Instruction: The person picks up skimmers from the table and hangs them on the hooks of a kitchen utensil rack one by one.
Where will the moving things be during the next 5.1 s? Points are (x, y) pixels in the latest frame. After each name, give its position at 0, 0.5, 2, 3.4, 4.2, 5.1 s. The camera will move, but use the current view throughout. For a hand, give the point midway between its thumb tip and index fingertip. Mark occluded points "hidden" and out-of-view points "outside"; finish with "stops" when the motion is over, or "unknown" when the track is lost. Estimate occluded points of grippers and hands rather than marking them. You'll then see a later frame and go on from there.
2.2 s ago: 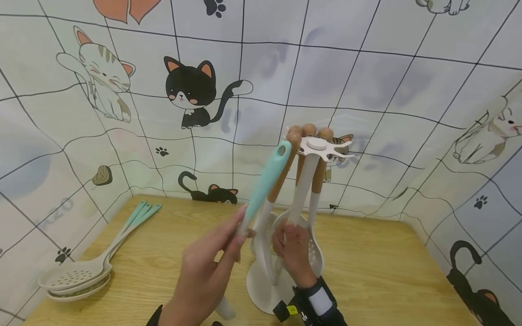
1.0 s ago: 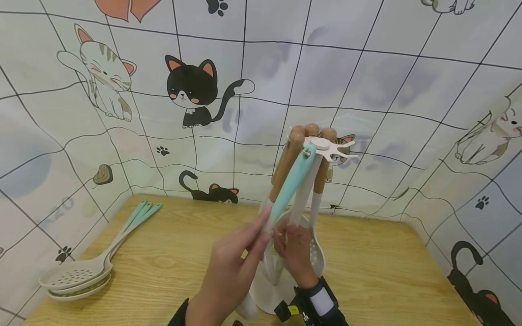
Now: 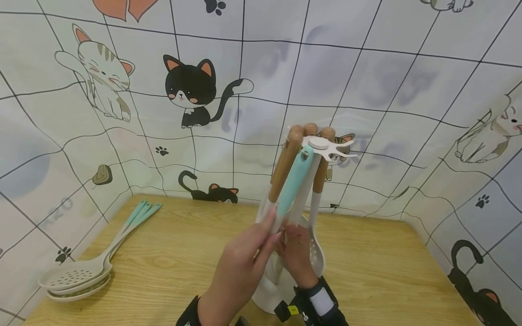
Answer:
white skimmer with teal handle: (279, 219) (280, 218) (265, 204) stops
white skimmer with teal handle: (113, 244) (113, 244) (113, 244) (118, 237) (117, 236) (122, 232)
left hand: (280, 225) (280, 227) (122, 232) (111, 247) (113, 249) (116, 244)
right hand: (284, 229) (288, 230) (293, 238) (290, 239) (287, 236) (283, 233)

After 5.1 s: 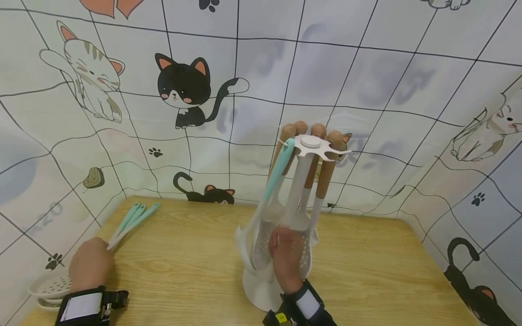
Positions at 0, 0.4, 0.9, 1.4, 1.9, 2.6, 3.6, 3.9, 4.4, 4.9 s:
white skimmer with teal handle: (113, 242) (116, 233) (132, 214) (148, 205) (156, 204) (170, 204) (211, 215) (227, 219) (245, 224) (263, 230)
left hand: (108, 249) (110, 242) (127, 227) (149, 213) (161, 213) (174, 222) (213, 242) (226, 250) (247, 253) (262, 259)

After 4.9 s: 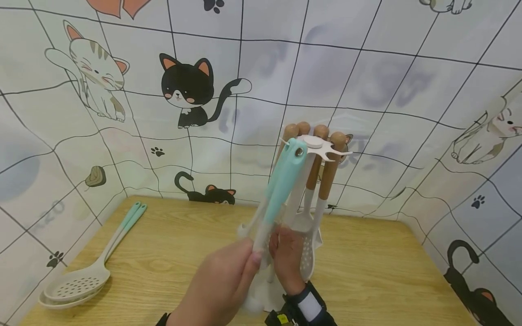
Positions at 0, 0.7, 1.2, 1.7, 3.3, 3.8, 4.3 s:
left hand: (264, 258) (268, 258) (272, 259) (274, 259) (192, 225) (126, 240) (113, 257)
right hand: (282, 234) (280, 234) (281, 234) (282, 234) (281, 244) stops

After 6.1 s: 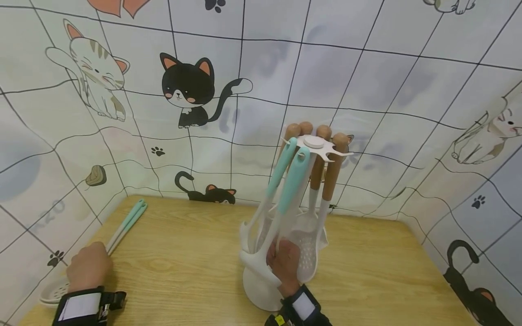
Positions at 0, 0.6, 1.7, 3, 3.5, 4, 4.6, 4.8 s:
white skimmer with teal handle: (112, 243) (110, 243) (108, 243) (148, 215) (164, 211) (181, 212) (197, 220) (207, 228)
left hand: (103, 260) (104, 260) (104, 259) (152, 225) (173, 223) (193, 227) (211, 244) (218, 254)

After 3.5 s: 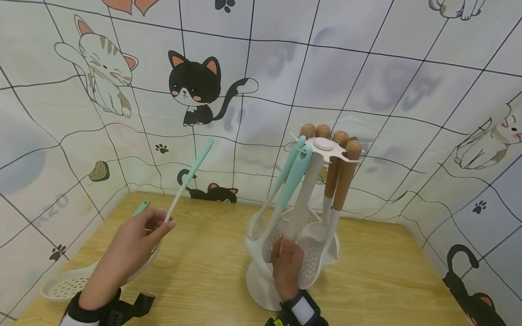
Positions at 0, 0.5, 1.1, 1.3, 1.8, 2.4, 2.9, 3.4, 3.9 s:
white skimmer with teal handle: (172, 207) (191, 208) (210, 215) (222, 223) (243, 230) (267, 239) (280, 240) (285, 241) (288, 239)
left hand: (177, 221) (197, 225) (215, 242) (222, 252) (241, 267) (261, 274) (276, 274) (283, 277) (288, 275)

